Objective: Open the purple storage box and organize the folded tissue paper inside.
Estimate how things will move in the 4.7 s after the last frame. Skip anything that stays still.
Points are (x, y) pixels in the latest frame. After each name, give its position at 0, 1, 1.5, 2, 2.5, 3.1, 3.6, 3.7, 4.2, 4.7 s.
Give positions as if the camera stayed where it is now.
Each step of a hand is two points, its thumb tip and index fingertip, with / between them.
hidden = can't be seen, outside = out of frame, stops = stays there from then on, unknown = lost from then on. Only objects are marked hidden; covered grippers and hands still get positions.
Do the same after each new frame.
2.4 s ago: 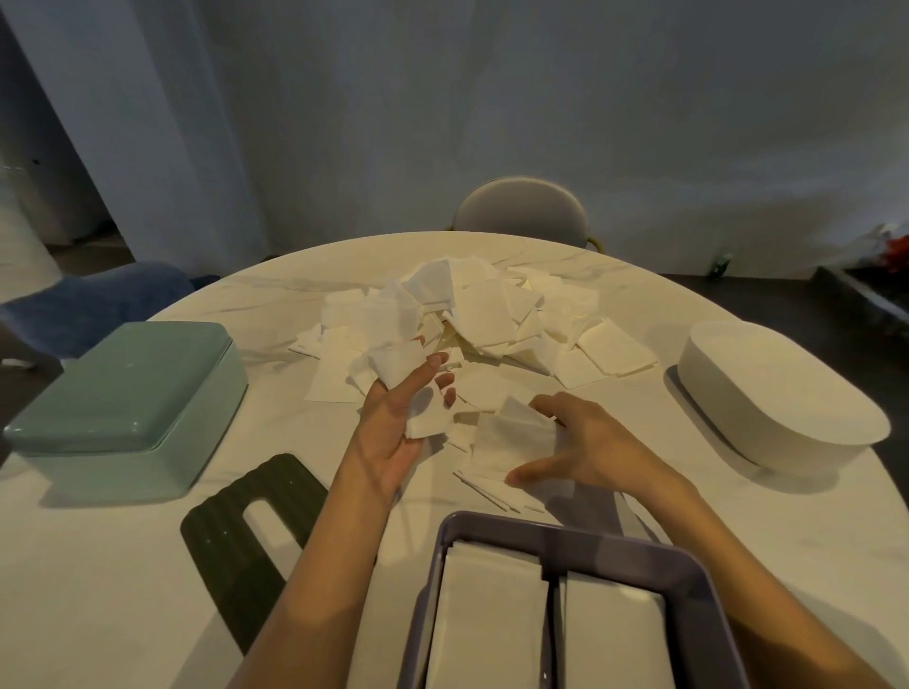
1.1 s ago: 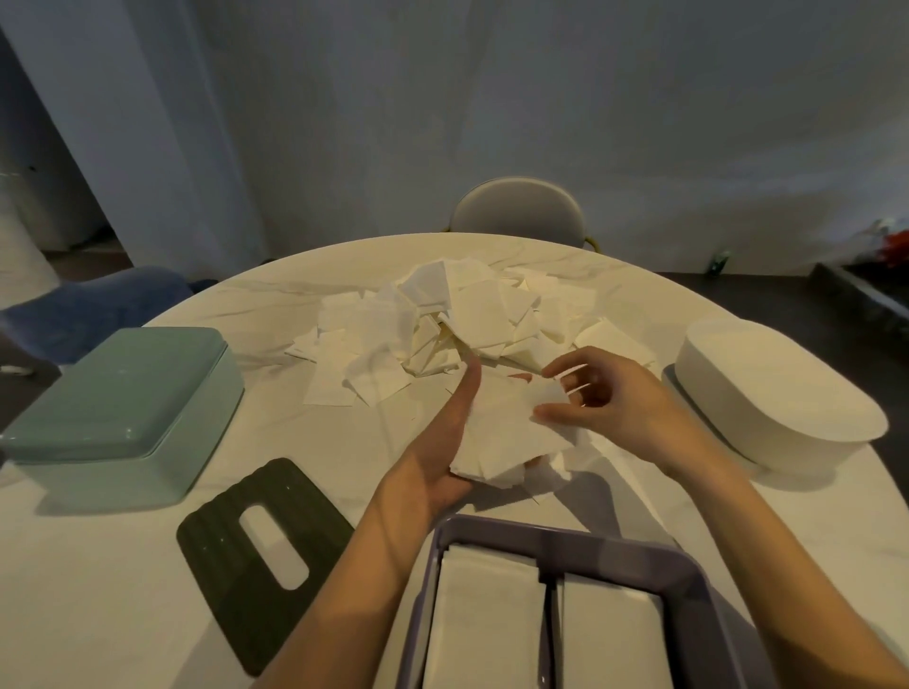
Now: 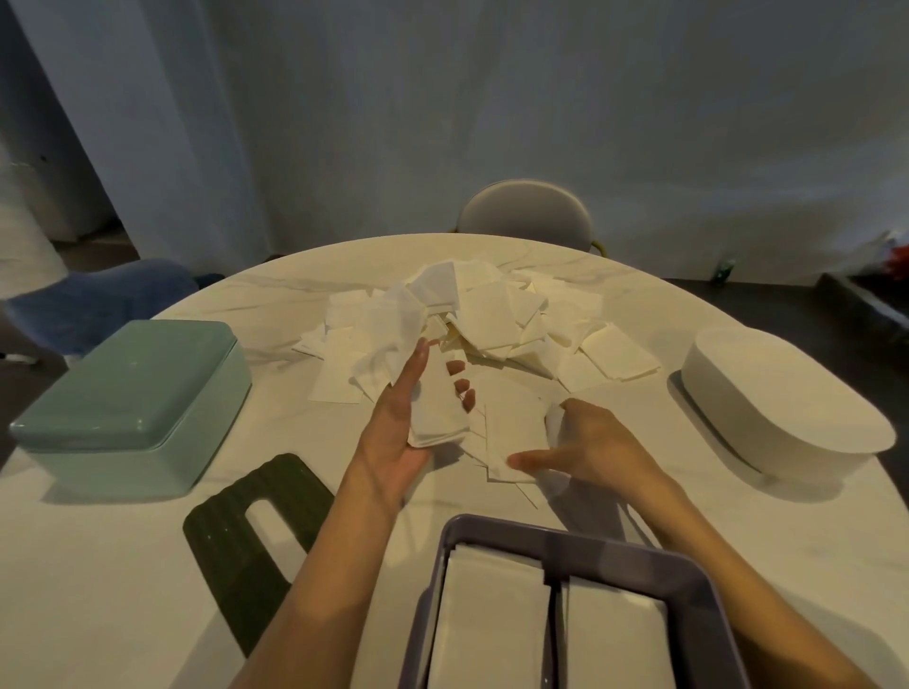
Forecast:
stack of folded white tissues: (435, 399) (482, 437) (505, 430) (489, 422) (504, 420) (523, 445) (513, 398) (506, 399) (500, 411) (489, 418)
few folded white tissues: (514, 433) (558, 407) (561, 390) (557, 365) (564, 379) hidden hidden hidden hidden hidden
left hand: (436, 345)/(455, 345) (485, 371)/(522, 392) (481, 374)/(520, 380) (475, 371)/(513, 377) (493, 390)/(517, 388) (507, 376)/(559, 401) (504, 410)/(498, 369) (494, 408)/(492, 370) (466, 360)/(473, 371) (449, 356)/(452, 361)
right hand: (507, 458)/(551, 429) (562, 368)/(552, 367) (535, 392)/(550, 376) (553, 360)/(551, 349) (544, 379)/(551, 377) (514, 416)/(522, 398) (536, 392)/(536, 371) (531, 402)/(532, 379) (506, 434)/(515, 358) (490, 433)/(496, 351)

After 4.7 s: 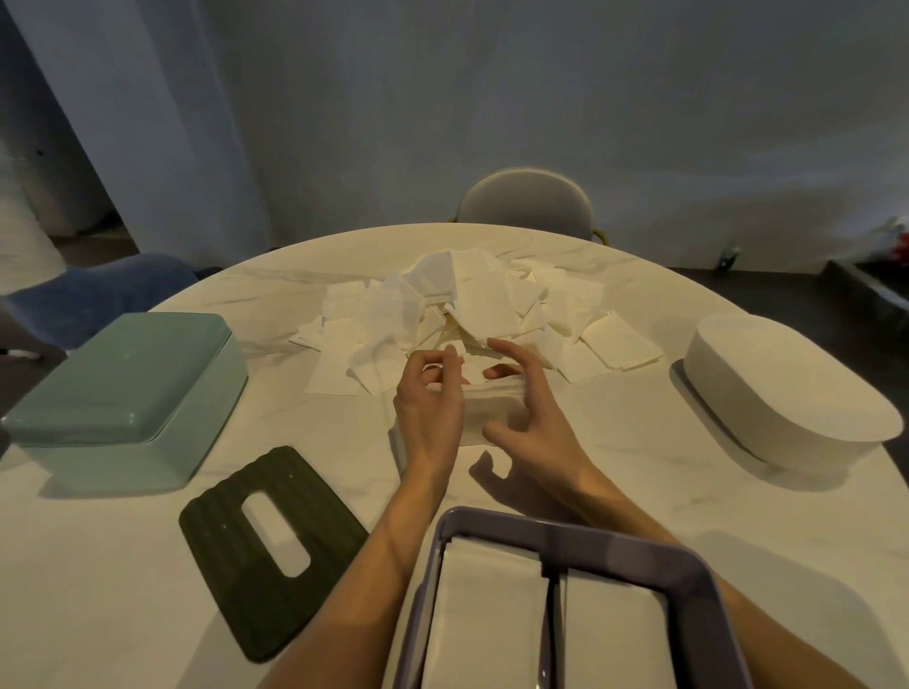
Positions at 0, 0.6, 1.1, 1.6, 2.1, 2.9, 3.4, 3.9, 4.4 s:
stack of folded white tissues: (487, 409) (484, 414) (486, 415) (505, 432) (418, 381) (458, 406) (514, 434) (507, 420) (518, 430)
folded white tissue: hidden hidden hidden hidden (494, 389) (531, 412) hidden hidden hidden
folded white tissue: hidden hidden hidden hidden hidden hidden hidden (582, 322) (524, 420)
left hand: (446, 346)/(449, 351) (441, 352)/(454, 362) (447, 356)/(457, 366) (473, 330)/(525, 400) (437, 363)/(454, 364) (463, 365)/(499, 372) (551, 425)/(562, 431) (549, 460)/(558, 424) (502, 363)/(563, 404)
right hand: (488, 424)/(494, 341) (479, 434)/(489, 352) (480, 433)/(486, 352) (534, 397)/(527, 362) (503, 416)/(518, 369) (544, 391)/(537, 369) (547, 380)/(549, 357) (626, 305)/(607, 299) (526, 393)/(529, 362)

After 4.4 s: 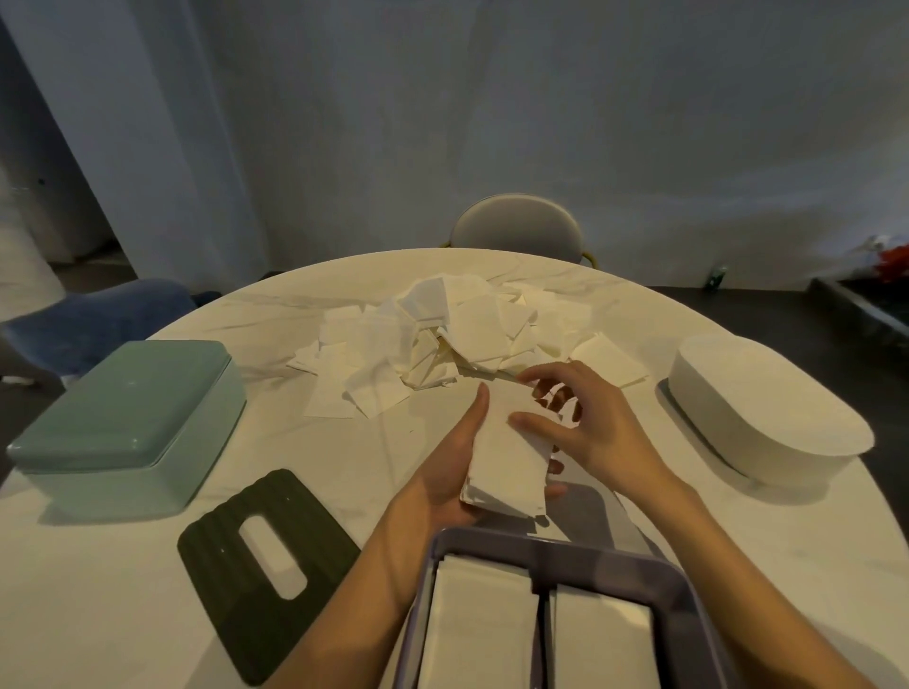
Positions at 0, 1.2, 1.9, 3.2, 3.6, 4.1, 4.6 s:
stack of folded white tissues: (508, 450) (508, 452) (504, 445) (491, 425) (514, 416) (600, 533) (600, 589)
left hand: (492, 385)/(552, 423) (497, 387)/(551, 425) (537, 426)/(537, 419) (489, 387)/(486, 394) (506, 424)/(496, 400) (612, 623)/(543, 555) outside/(559, 598)
right hand: (515, 414)/(518, 384) (521, 411)/(535, 388) (522, 416)/(518, 387) (504, 432)/(492, 388) (553, 426)/(544, 399) (625, 503)/(609, 490) (608, 594)/(622, 543)

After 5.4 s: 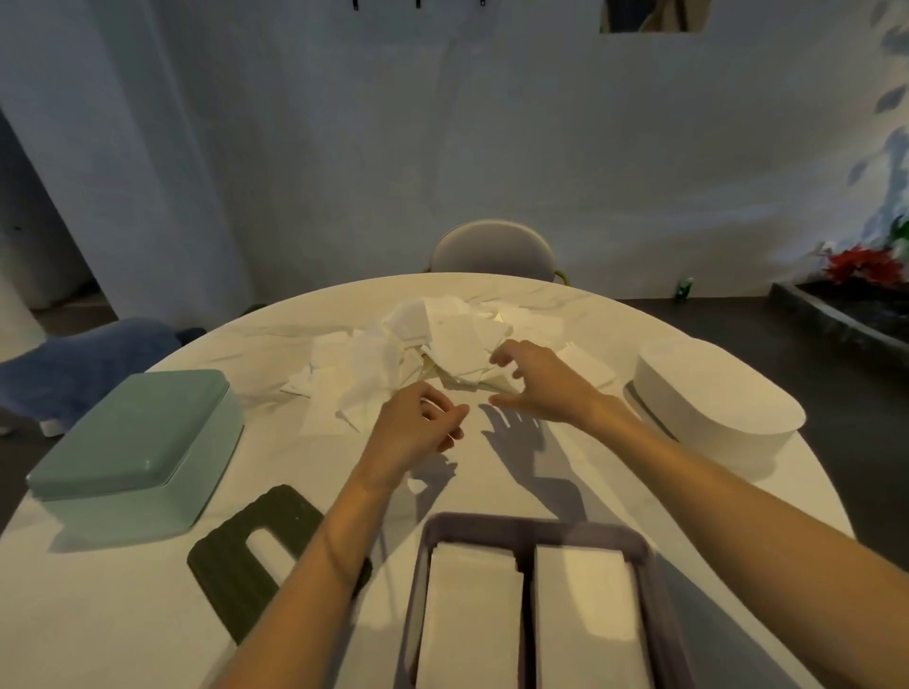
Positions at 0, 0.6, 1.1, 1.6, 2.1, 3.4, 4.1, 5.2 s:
stack of folded white tissues: hidden hidden hidden (444, 384) (427, 388) (521, 444) (513, 432) (475, 403)
bunch of loose white tissues: (462, 341) (452, 344) (492, 337) (521, 407) (540, 381) (564, 444) (564, 444) hidden
left hand: (467, 403)/(451, 408) (434, 380)/(437, 391) (423, 360)/(439, 371) (452, 377)/(440, 377) (449, 399)/(453, 375) (545, 461)/(548, 446) (488, 389)/(526, 398) (468, 392)/(484, 382)
right hand: (485, 401)/(491, 366) (457, 355)/(457, 317) (516, 316)/(513, 316) (530, 383)/(534, 377) (559, 359)/(547, 349) (544, 368)/(536, 379) (526, 384)/(523, 381) (559, 361)/(554, 359)

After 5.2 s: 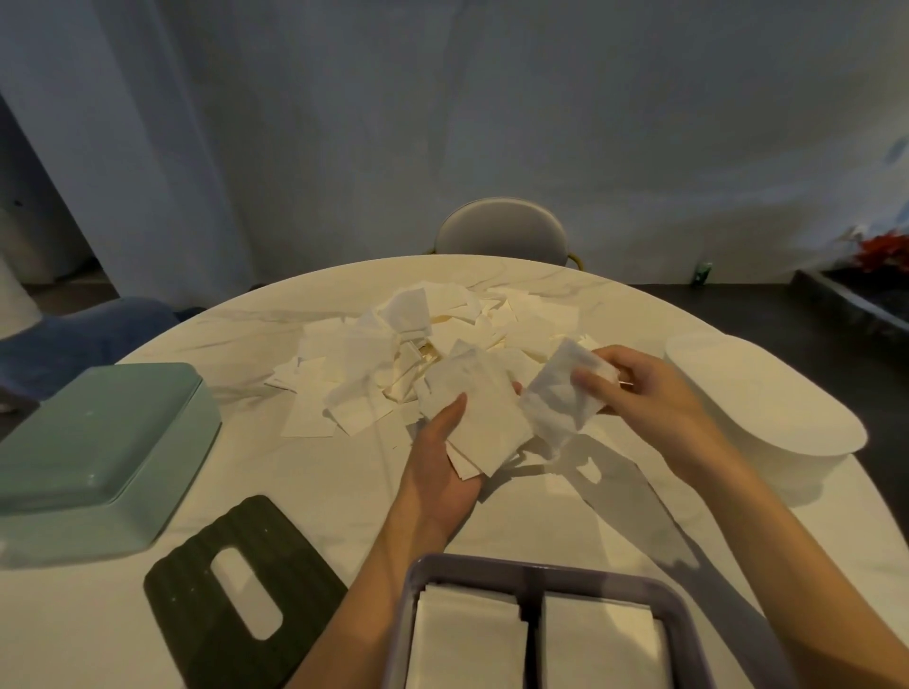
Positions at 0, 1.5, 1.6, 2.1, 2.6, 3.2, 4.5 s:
stack of folded white tissues: (477, 409) (520, 448) (519, 448) (514, 457) (517, 463) (515, 463) (522, 471)
folded white tissue: hidden hidden hidden hidden (530, 412) (595, 362) (528, 468)
left hand: (470, 397)/(489, 384) (510, 405)/(531, 403) (504, 403)/(527, 402) (513, 410)/(531, 412) (542, 458)/(553, 436) (540, 459)/(551, 452) (487, 401)/(528, 412)
right hand: (577, 365)/(571, 361) (531, 432)/(525, 419) (532, 454)/(526, 426) (528, 437)/(525, 427) (556, 382)/(549, 386) (638, 320)/(624, 315) (514, 442)/(514, 403)

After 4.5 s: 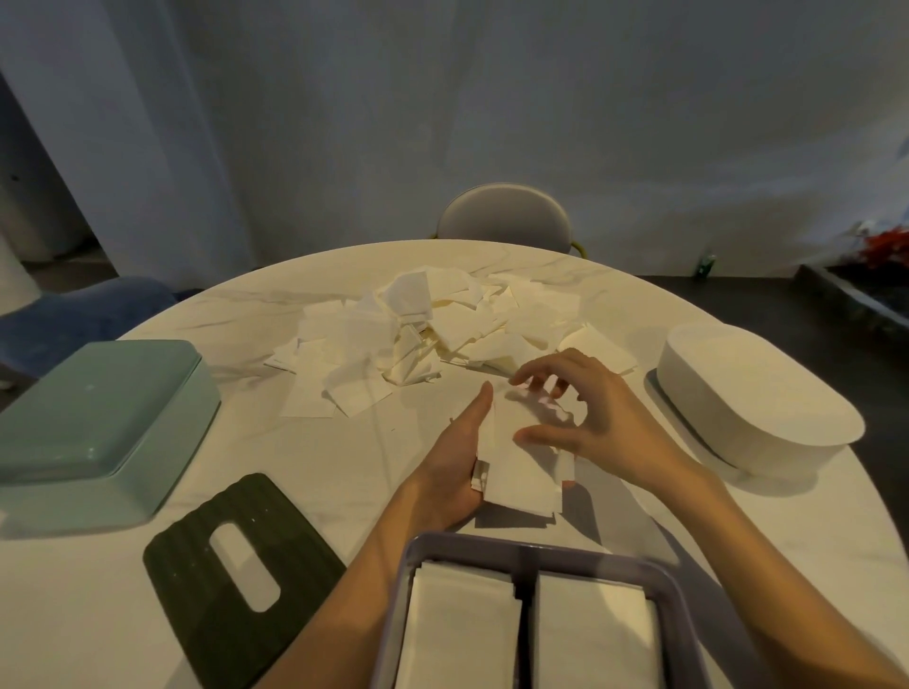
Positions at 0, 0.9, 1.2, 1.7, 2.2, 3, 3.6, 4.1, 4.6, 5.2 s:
stack of folded white tissues: (520, 455) (508, 445) (502, 433) (486, 436) (494, 433) (502, 453) (406, 402) (428, 412) (482, 463) (489, 463)
folded white tissue: hidden (518, 430) (505, 423) (530, 382) (564, 391) (545, 420) hidden hidden hidden hidden
folded white tissue: hidden hidden hidden hidden hidden hidden (483, 405) (536, 360) (525, 469) (553, 422)
left hand: (487, 386)/(527, 397) (475, 378)/(525, 406) (471, 381)/(520, 392) (476, 378)/(500, 371) (455, 367)/(519, 379) (491, 376)/(547, 405) (413, 356)/(418, 357) (427, 367)/(444, 365) (507, 390)/(527, 433) (505, 439)/(523, 410)
right hand: (512, 426)/(513, 387) (540, 411)/(533, 395) (525, 407)/(549, 390) (564, 363)/(558, 357) (578, 345)/(568, 326) (556, 375)/(539, 356) (479, 439)/(480, 396) (539, 374)/(535, 356) (544, 451)/(528, 417) (535, 450)/(521, 411)

